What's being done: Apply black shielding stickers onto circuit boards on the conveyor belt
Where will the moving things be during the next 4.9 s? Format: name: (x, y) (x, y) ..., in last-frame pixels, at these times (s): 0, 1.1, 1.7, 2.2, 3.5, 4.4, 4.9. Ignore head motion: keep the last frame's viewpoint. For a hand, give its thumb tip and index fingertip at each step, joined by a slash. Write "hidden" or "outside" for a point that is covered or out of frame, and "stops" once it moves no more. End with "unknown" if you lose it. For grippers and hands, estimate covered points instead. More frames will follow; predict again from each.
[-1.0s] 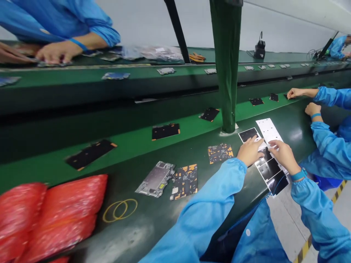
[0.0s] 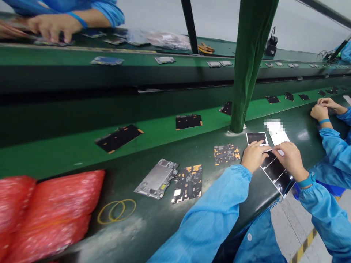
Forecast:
dark circuit board with copper pads: hidden (237, 194) (233, 193) (227, 212) (221, 212) stops
black shielding sticker: (268, 157) (269, 179) (251, 187) (239, 208) (234, 210) stops
left hand: (268, 154)/(272, 150) (269, 166)/(275, 164) (229, 205)/(227, 175) (211, 236)/(214, 210) (217, 256)/(214, 235) (215, 256)/(214, 236) (219, 259)/(223, 225)
right hand: (273, 149)/(273, 151) (281, 175)/(283, 176) (260, 184)/(263, 187) (245, 198)/(251, 202) (239, 202)/(244, 204) stops

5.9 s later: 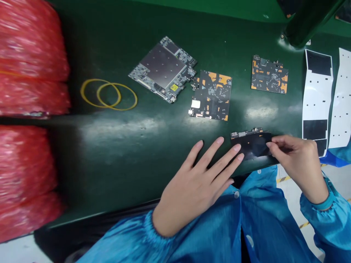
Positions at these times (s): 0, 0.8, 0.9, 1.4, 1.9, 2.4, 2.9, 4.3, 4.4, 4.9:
dark circuit board with copper pads: (250, 145) (250, 145) (250, 145) (260, 151) outside outside stops
black shielding sticker: (252, 147) (251, 148) (251, 148) (258, 151) outside outside stops
white sticker backing sheet: (317, 102) (317, 102) (317, 102) (317, 102) (317, 102) (317, 102) (317, 102) (308, 115) (309, 115) (305, 115)
left hand: (234, 178)/(244, 157) (236, 178)/(243, 156) (236, 178)/(243, 155) (248, 161)/(257, 136) (267, 30)/outside (298, 121)/(311, 99) (307, 130)/(317, 114) (312, 123)/(315, 118) stops
right hand: (270, 142)/(267, 145) (249, 165)/(252, 136) (256, 162)/(261, 135) (276, 141)/(291, 115) (276, 144)/(278, 126) (335, 120)/(326, 115) (315, 125)/(314, 117) (328, 122)/(324, 119) stops

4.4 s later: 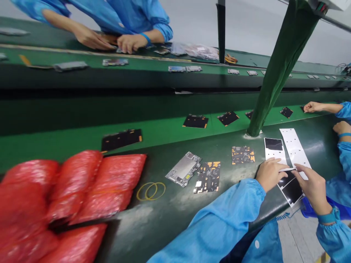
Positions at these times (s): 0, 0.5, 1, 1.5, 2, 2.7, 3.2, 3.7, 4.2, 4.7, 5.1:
dark circuit board with copper pads: (207, 178) (207, 178) (207, 178) (207, 178) (207, 178) (218, 225) (223, 222) stops
black shielding sticker: (286, 178) (286, 178) (290, 180) (299, 196) (252, 196) (236, 215) (224, 225) stops
left hand: (288, 174)/(289, 169) (287, 173)/(289, 170) (289, 169)/(292, 167) (284, 155)/(293, 164) (240, 190)/(245, 188) (210, 238)/(213, 215) outside/(206, 247) (201, 262)/(208, 247) (200, 262)/(207, 248) (201, 262)/(206, 249) (208, 257)/(208, 229)
right hand: (294, 171)/(293, 167) (293, 171)/(292, 169) (297, 173)/(295, 174) (309, 193)/(310, 194) (261, 189)/(262, 192) (247, 206)/(253, 208) (234, 214)/(241, 217) (233, 215)/(243, 217) (236, 214)/(243, 216) (235, 215)/(242, 217) (235, 216)/(240, 219)

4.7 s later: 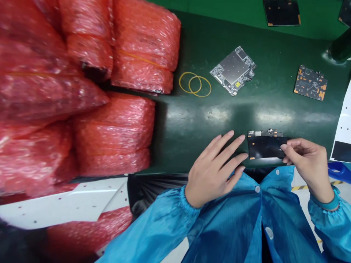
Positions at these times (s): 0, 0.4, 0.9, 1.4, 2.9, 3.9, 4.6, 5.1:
dark circuit board with copper pads: (264, 145) (264, 145) (264, 145) (264, 145) (264, 145) (264, 145) (280, 145) outside
black shielding sticker: (268, 148) (268, 148) (270, 148) (268, 148) (268, 147) (267, 147) (283, 147) outside
left hand: (241, 164)/(246, 157) (249, 163)/(253, 144) (251, 162)/(251, 133) (245, 167)/(246, 157) (245, 168)/(252, 156) (250, 171)/(258, 154) (255, 152)/(273, 130) (282, 60)/(288, 39)
right hand: (279, 145)/(282, 148) (280, 145)/(282, 149) (284, 145)/(287, 149) (280, 144)/(283, 148) (280, 144)/(283, 149) (286, 157)/(281, 142) (296, 144)/(308, 122) (301, 149)/(299, 139)

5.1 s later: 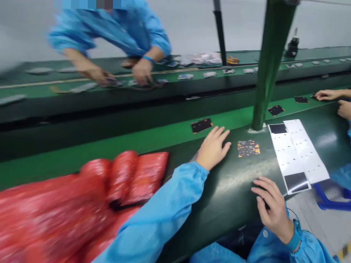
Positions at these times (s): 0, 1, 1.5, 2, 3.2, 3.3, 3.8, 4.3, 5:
dark circuit board with copper pads: (248, 148) (248, 148) (248, 148) (246, 147) (232, 203) stops
black shielding sticker: (297, 182) (299, 180) (300, 180) (301, 191) (240, 208) (238, 207) stops
left hand: (229, 141)/(229, 130) (297, 172)/(301, 168) (299, 172)/(303, 167) (269, 154)/(273, 141) (207, 226)/(213, 213) (209, 233)/(215, 221) (219, 239)/(221, 224) stops
right hand: (261, 197)/(251, 190) (309, 173)/(305, 171) (312, 175)/(306, 175) (321, 195)/(323, 197) (247, 198)/(253, 202) (244, 199)/(251, 203) (242, 199)/(250, 201) stops

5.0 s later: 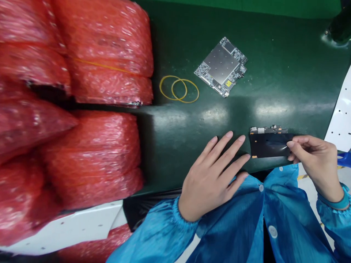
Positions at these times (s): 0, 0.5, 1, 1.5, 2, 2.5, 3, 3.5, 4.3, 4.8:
dark circuit board with copper pads: (268, 142) (268, 142) (268, 142) (268, 142) (268, 142) (268, 142) (282, 141) hidden hidden hidden
black shielding sticker: (271, 145) (271, 145) (271, 145) (270, 144) (269, 144) (264, 143) (280, 143) hidden hidden hidden
white sticker backing sheet: (342, 115) (342, 115) (342, 115) (342, 115) (342, 115) (342, 115) (342, 115) (344, 107) (306, 136) (307, 132)
left hand: (244, 170)/(249, 157) (244, 169)/(249, 157) (244, 170)/(249, 157) (250, 174)/(259, 152) (252, 175)/(259, 153) (250, 174)/(256, 153) (257, 157)/(269, 137) (303, 47)/(309, 25) (309, 132)/(321, 124) (310, 143)/(321, 126)
right hand: (285, 140)/(287, 144) (285, 139)/(287, 144) (284, 140)/(286, 145) (284, 143)/(285, 145) (289, 144)/(283, 146) (250, 175)/(251, 141) (294, 151)/(311, 126) (320, 144)/(334, 127) (327, 110)/(342, 94) (325, 116)/(335, 96)

